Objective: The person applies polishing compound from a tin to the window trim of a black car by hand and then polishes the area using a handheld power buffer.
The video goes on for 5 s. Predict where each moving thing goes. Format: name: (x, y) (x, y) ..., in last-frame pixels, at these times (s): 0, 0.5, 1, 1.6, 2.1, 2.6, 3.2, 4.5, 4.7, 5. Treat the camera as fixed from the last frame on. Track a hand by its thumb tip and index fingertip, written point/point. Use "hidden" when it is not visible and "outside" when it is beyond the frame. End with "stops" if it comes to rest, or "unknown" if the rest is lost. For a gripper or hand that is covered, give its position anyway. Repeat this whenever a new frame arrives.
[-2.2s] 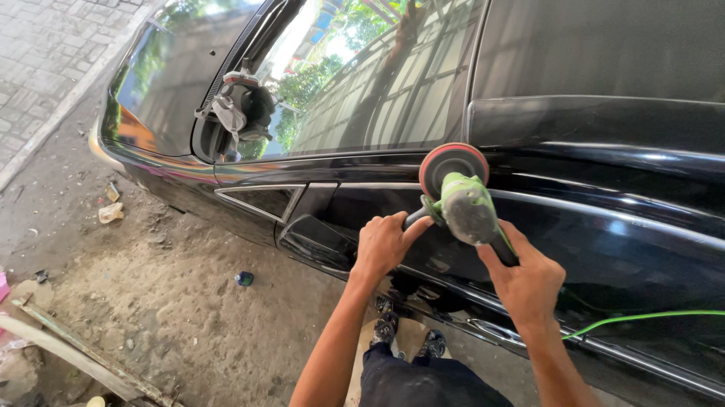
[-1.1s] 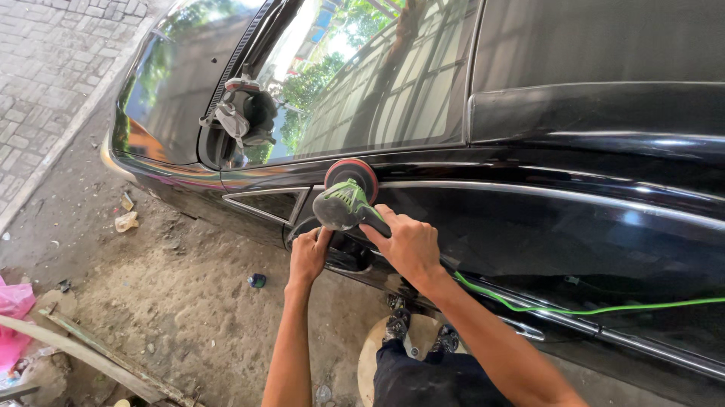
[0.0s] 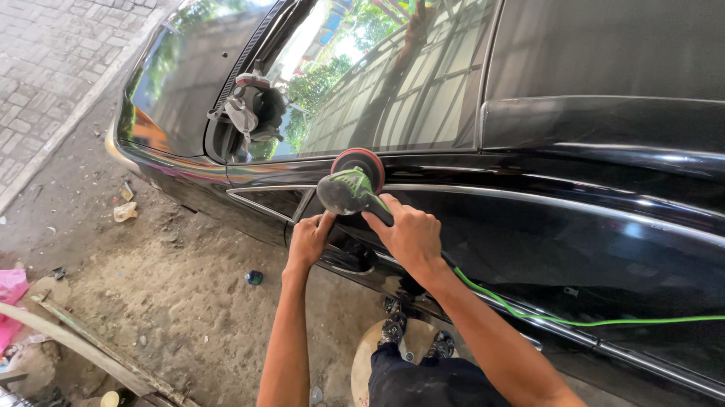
green and black power buffer: (351, 188) (385, 174) (453, 165) (373, 179) (334, 181) (488, 194) (468, 208) (483, 222) (404, 200) (347, 199)
left hand: (332, 211)/(330, 227) (365, 201)/(354, 227) (423, 189)/(399, 218) (354, 205)/(349, 232) (320, 206)/(323, 234) (449, 214)/(419, 232) (436, 230)/(414, 240) (447, 239)/(422, 249) (378, 223)/(368, 232) (332, 221)/(329, 229)
right hand: (365, 214)/(381, 195) (402, 200)/(418, 187) (471, 196)/(487, 182) (388, 204)/(406, 189) (350, 202)/(369, 183) (500, 234)/(515, 218) (493, 249)/(511, 224) (500, 263)/(522, 239) (426, 235)/(444, 212) (364, 223)/(382, 202)

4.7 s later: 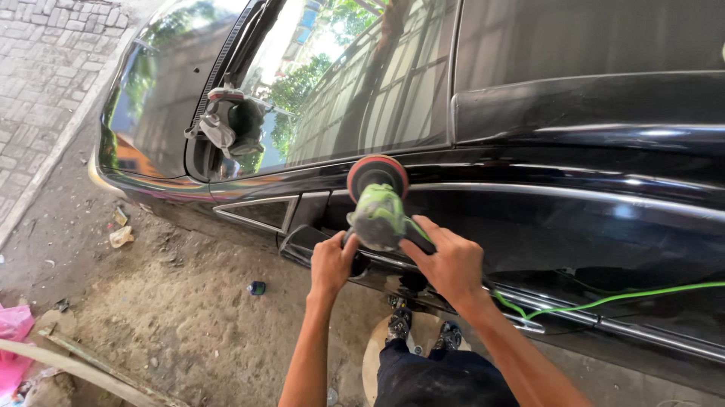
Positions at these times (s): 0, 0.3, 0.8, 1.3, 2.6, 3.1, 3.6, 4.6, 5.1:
green and black power buffer: (378, 209) (324, 216) (340, 206) (525, 224) (497, 218) (387, 215) (343, 218) (331, 212) (437, 199)
left hand: (358, 235)/(350, 244) (313, 239)/(313, 246) (325, 232)/(326, 243) (486, 245)/(449, 256) (461, 240)/(429, 250) (366, 237)/(357, 247) (332, 238)/(328, 242) (321, 234)/(322, 250) (411, 222)/(395, 238)
right hand: (403, 242)/(417, 217) (342, 239)/(357, 215) (361, 230)/(374, 211) (549, 270)/(567, 241) (514, 264)/(535, 237) (413, 246)/(428, 218) (366, 240)/(380, 215) (352, 233)/(367, 211) (460, 233)/(474, 211)

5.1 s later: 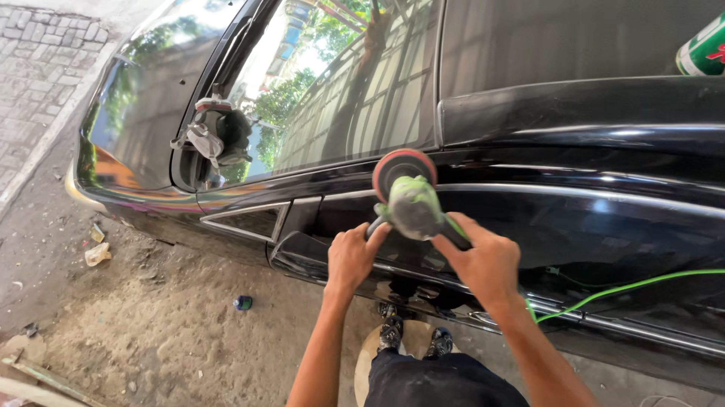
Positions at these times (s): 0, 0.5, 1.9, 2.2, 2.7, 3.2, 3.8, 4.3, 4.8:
green and black power buffer: (412, 201) (334, 190) (355, 157) (335, 154) (312, 150) (385, 136) (369, 137) (320, 148) (340, 150)
left hand: (387, 224)/(371, 240) (315, 217)/(312, 232) (340, 188)/(340, 229) (325, 185)/(332, 227) (308, 180)/(321, 222) (377, 170)/(384, 214) (359, 169)/(368, 216) (314, 179)/(328, 223) (334, 183)/(345, 228)
right hand: (433, 234)/(447, 213) (349, 217)/(364, 202) (373, 177)/(396, 168) (353, 173)/(375, 154) (331, 161)/(359, 145) (411, 152)/(436, 136) (392, 152)/(422, 136) (342, 157)/(374, 144) (363, 162)/(390, 140)

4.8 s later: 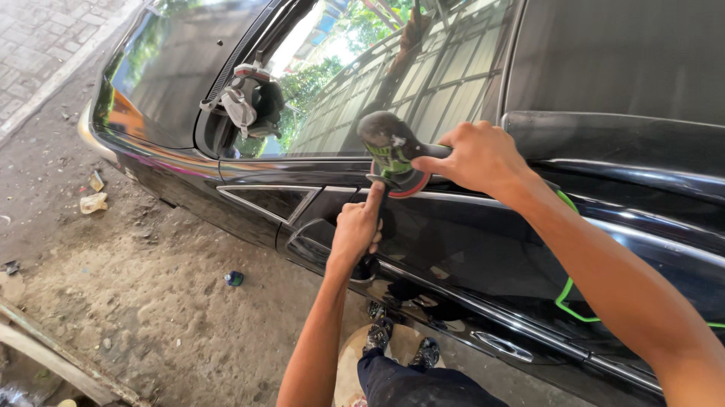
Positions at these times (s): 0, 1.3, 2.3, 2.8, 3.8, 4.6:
green and black power buffer: (392, 150) (339, 152) (315, 166) (341, 160) (397, 152) (477, 160)
left hand: (378, 181)/(376, 229) (330, 180)/(338, 225) (309, 192)/(320, 234) (332, 190)/(338, 233) (383, 183)/(378, 232) (453, 194)/(435, 242)
right hand: (415, 168)/(444, 152) (358, 163)/(386, 146) (335, 175)/(364, 156) (359, 174)/(391, 158) (420, 170)/(450, 151) (504, 190)/(529, 185)

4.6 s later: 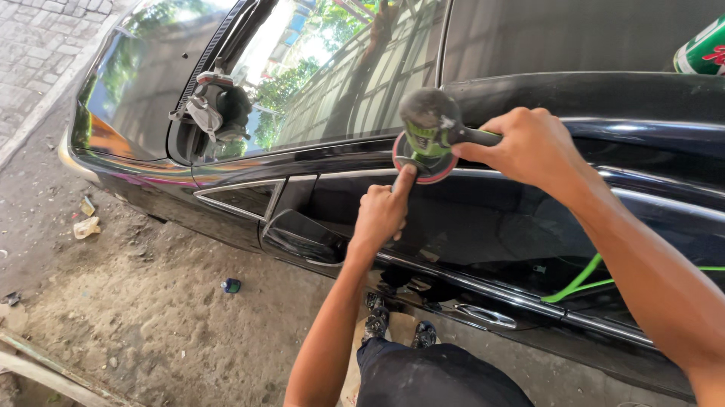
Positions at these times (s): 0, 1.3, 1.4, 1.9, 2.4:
green and black power buffer: (429, 131) (301, 190) (296, 191) (381, 196) (481, 224)
left hand: (411, 166)/(403, 216) (291, 214)/(296, 224) (287, 214)/(293, 229) (357, 221)/(350, 236) (445, 242)/(418, 251)
right hand: (457, 155)/(483, 149) (315, 209)/(337, 196) (310, 208)/(332, 198) (403, 226)/(422, 207) (502, 265)/(522, 240)

